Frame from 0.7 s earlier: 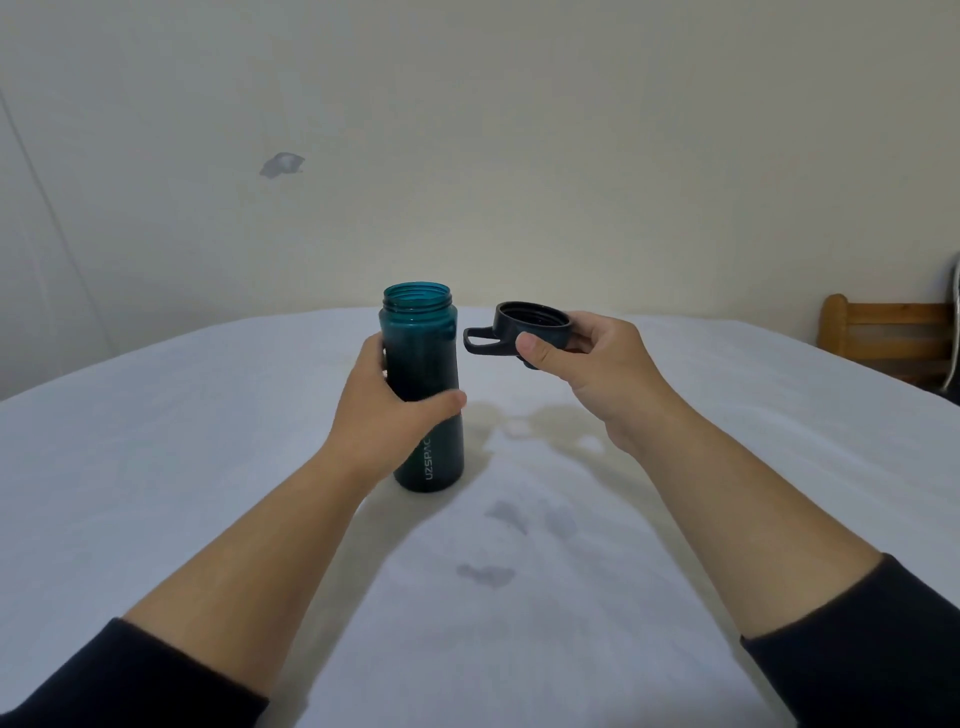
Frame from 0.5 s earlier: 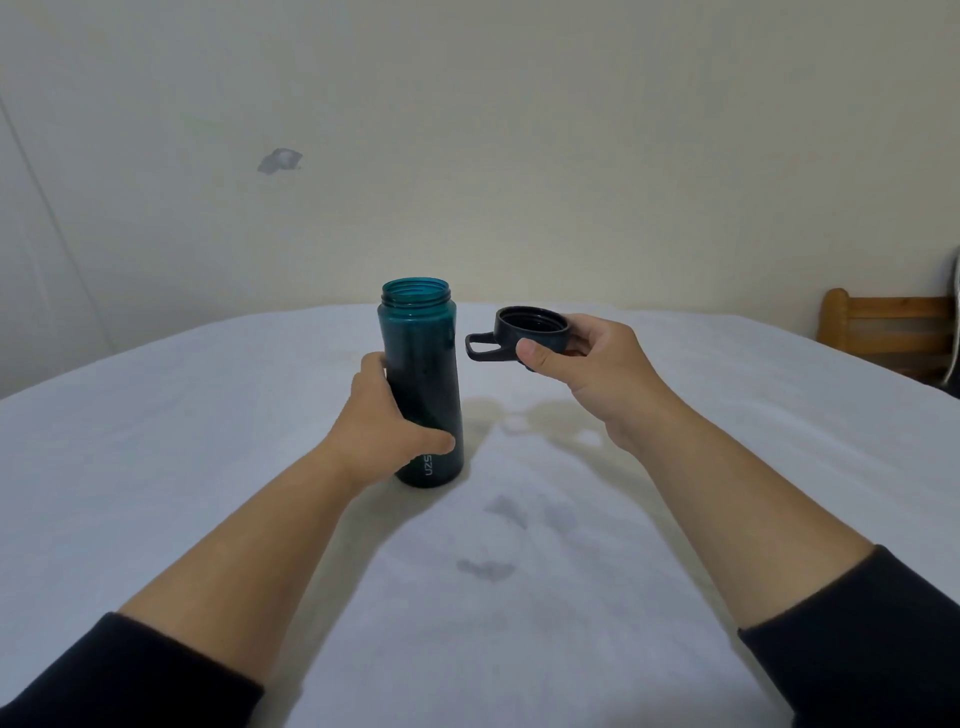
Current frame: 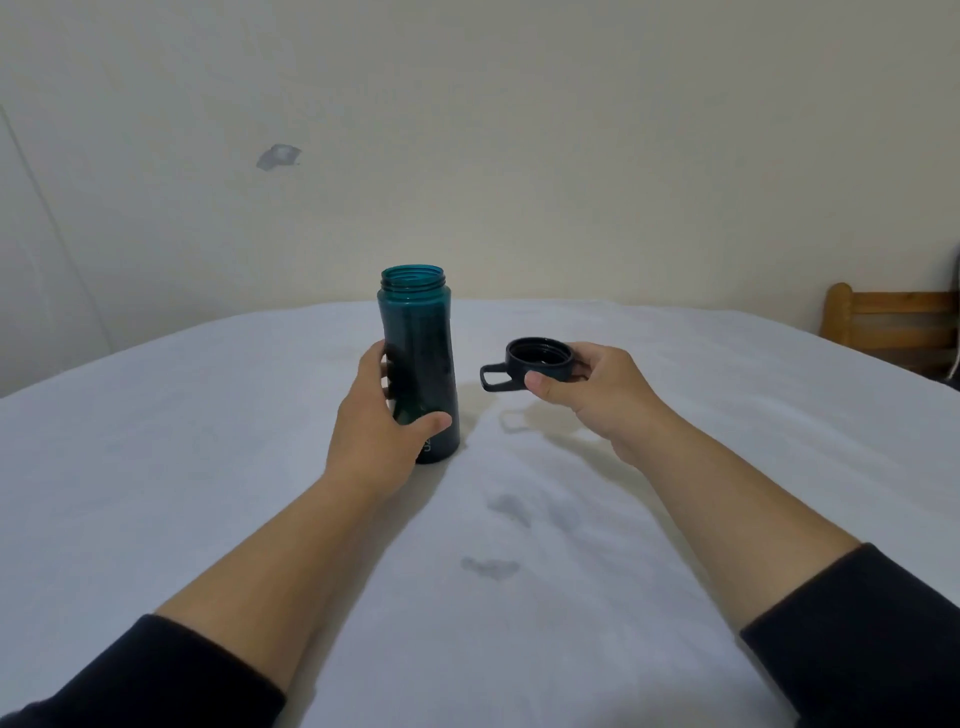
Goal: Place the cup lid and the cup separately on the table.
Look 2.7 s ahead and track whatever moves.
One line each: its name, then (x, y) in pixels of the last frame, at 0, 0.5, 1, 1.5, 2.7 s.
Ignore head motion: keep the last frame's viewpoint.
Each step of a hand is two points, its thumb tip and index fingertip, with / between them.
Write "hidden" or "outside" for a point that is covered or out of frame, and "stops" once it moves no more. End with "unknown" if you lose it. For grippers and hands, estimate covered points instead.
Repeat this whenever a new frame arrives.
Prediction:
black lid with loop handle: (537, 362) (554, 398) stops
left hand: (443, 416)/(392, 343) (435, 412)/(387, 345) (436, 412)/(386, 347) (435, 408)/(384, 347) (438, 382)/(380, 360)
right hand: (525, 379)/(536, 359) (546, 424)/(551, 401) (539, 420)/(554, 399) (537, 419)/(553, 399) (541, 396)/(574, 395)

